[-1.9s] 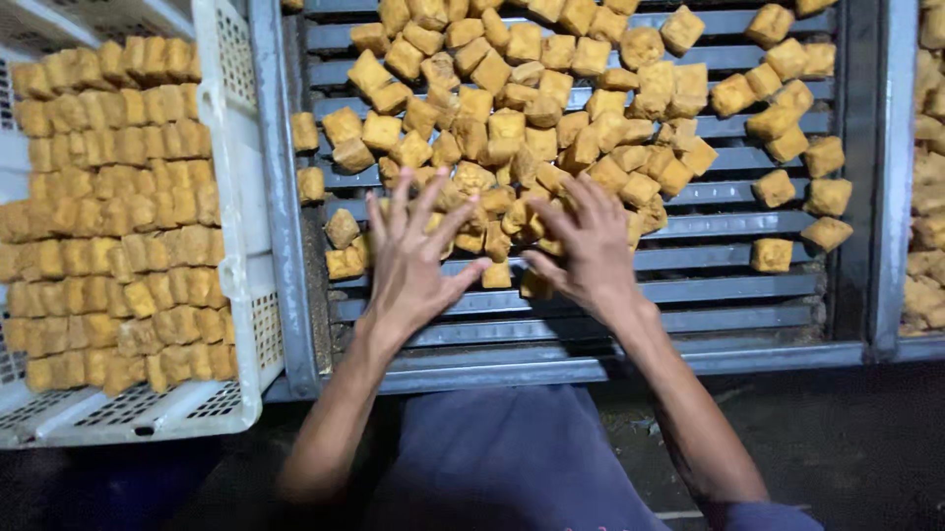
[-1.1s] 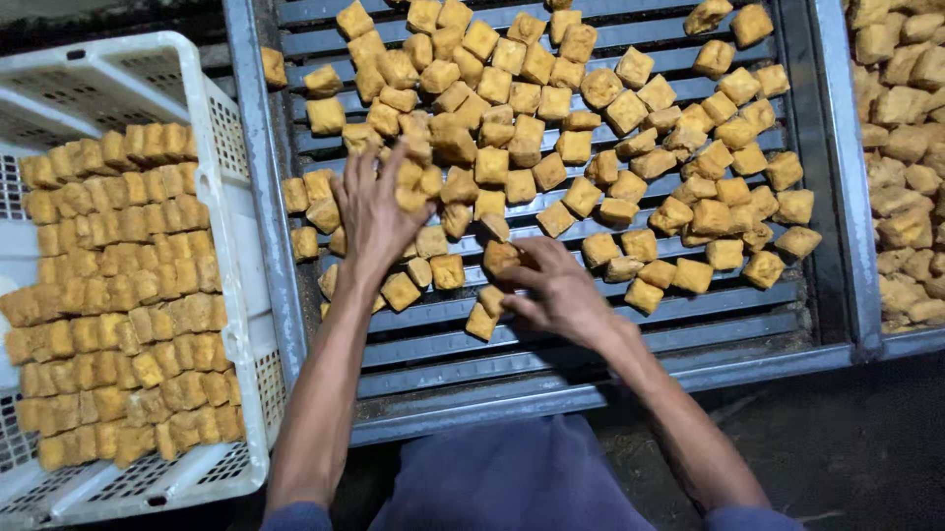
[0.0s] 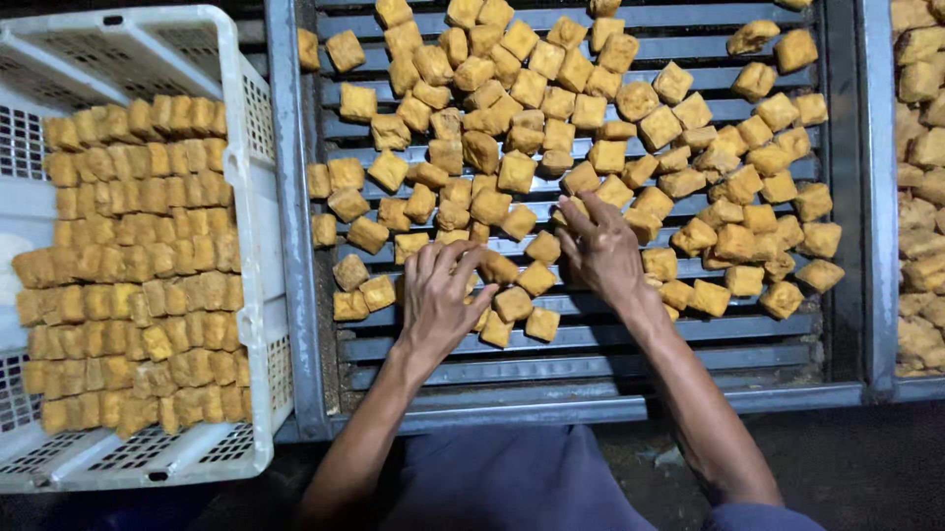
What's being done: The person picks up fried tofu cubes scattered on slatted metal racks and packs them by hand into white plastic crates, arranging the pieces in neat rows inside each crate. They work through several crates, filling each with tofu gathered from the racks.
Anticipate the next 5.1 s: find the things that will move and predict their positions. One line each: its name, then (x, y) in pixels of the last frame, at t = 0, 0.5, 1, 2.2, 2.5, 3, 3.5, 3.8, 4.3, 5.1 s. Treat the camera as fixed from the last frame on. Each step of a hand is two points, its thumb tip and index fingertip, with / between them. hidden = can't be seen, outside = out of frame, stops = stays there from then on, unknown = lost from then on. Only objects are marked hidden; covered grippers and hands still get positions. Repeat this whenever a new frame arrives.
row of fried tofu cubes: hidden (538, 265) (571, 258) (515, 282) (467, 303) (362, 257) (145, 166) (207, 189) (208, 203) (200, 210)
left hand: (497, 290)/(482, 247) (504, 277)/(491, 240) (574, 311)/(550, 246) (426, 315)/(413, 293) (424, 327)/(410, 305) (331, 404)/(318, 384) (100, 231)/(62, 171) (210, 208)/(239, 175) (237, 229)/(236, 207) (217, 205)/(208, 179)
right hand: (563, 230)/(566, 198) (528, 296)/(530, 255) (574, 269)/(580, 226) (503, 307)/(528, 250) (475, 334)/(444, 311) (388, 312)/(405, 170) (265, 191)/(180, 158) (313, 203)/(274, 195) (279, 203)/(295, 194) (541, 296)/(547, 270)

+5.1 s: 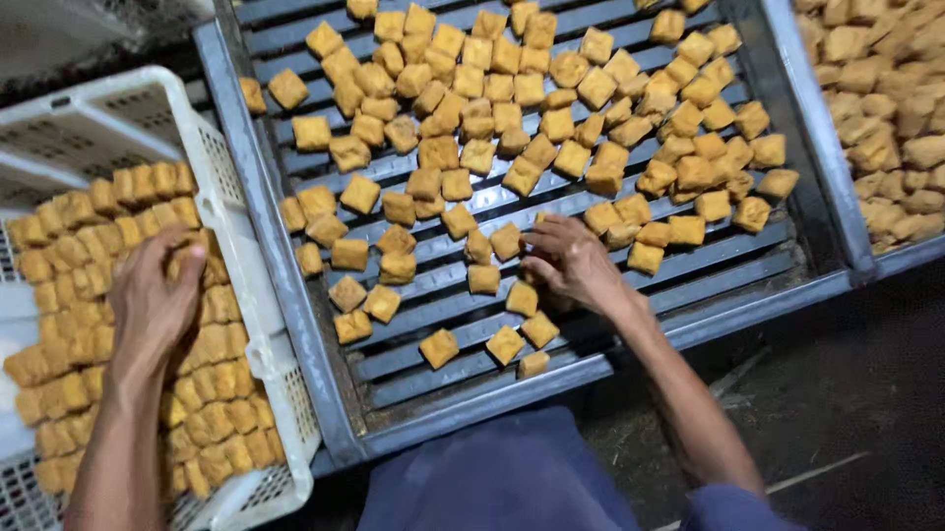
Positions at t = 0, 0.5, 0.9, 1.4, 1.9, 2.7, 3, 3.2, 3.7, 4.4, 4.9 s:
row of fried tofu cubes: (180, 258) (188, 267) (189, 263) (187, 259) (130, 267) stops
row of fried tofu cubes: hidden (552, 263) (545, 228) (508, 226) (517, 151) (471, 110) (420, 123) (428, 106) (229, 131) (51, 259) (87, 264)
left hand: (195, 253)/(180, 232) (213, 257)/(196, 264) (209, 261)/(199, 261) (213, 255)/(200, 255) (212, 250)/(158, 244) (118, 250)/(45, 250) (108, 245)/(40, 237) (120, 232)/(51, 221) (70, 224)/outside (58, 296)/(64, 218) (89, 304)/(105, 288)
right hand: (527, 264)/(526, 237) (550, 280)/(548, 249) (552, 257)/(549, 226) (501, 252)/(500, 209) (519, 185)/(506, 130) (469, 135)/(459, 75) (435, 169)/(408, 101) (437, 142)/(412, 65) (272, 197)/(226, 30) (143, 212)/(111, 245) (167, 249)/(136, 248)

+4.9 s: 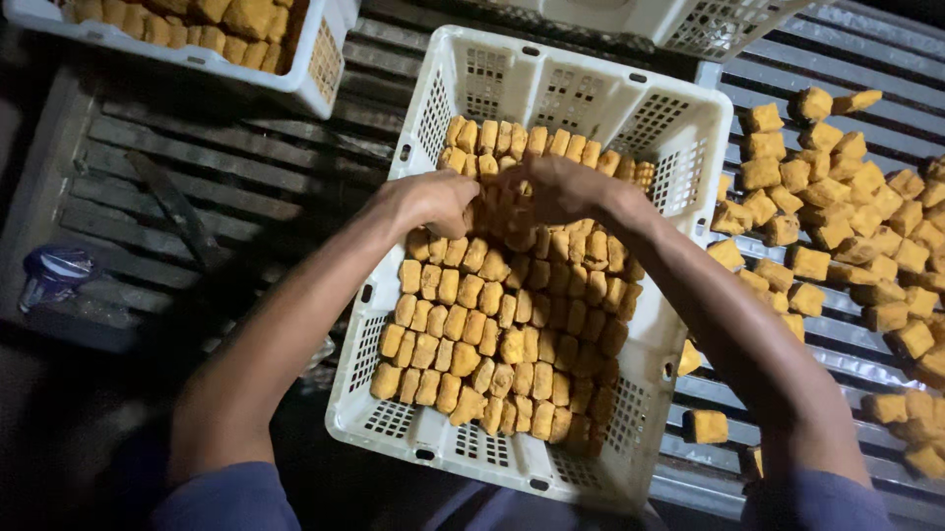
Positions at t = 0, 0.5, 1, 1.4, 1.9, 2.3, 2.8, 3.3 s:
row of fried tofu cubes: (495, 209) (490, 246) (489, 259) (486, 251) stops
row of fried tofu cubes: hidden hidden (769, 353) (788, 310) (783, 266) (749, 269) (773, 311) (768, 288)
left hand: (442, 228)/(451, 220) (463, 272)/(477, 227) (474, 276)/(468, 236) (454, 264)/(452, 213) (433, 254)/(425, 225) (436, 256)/(433, 226) (449, 253)/(445, 222) (454, 247)/(454, 216)
right hand: (524, 221)/(493, 202) (520, 270)/(510, 236) (758, 352)/(772, 342) (779, 304)/(804, 287) (762, 280)/(808, 253) (719, 285)/(794, 252) (733, 313)/(810, 294) (738, 285)/(832, 255)

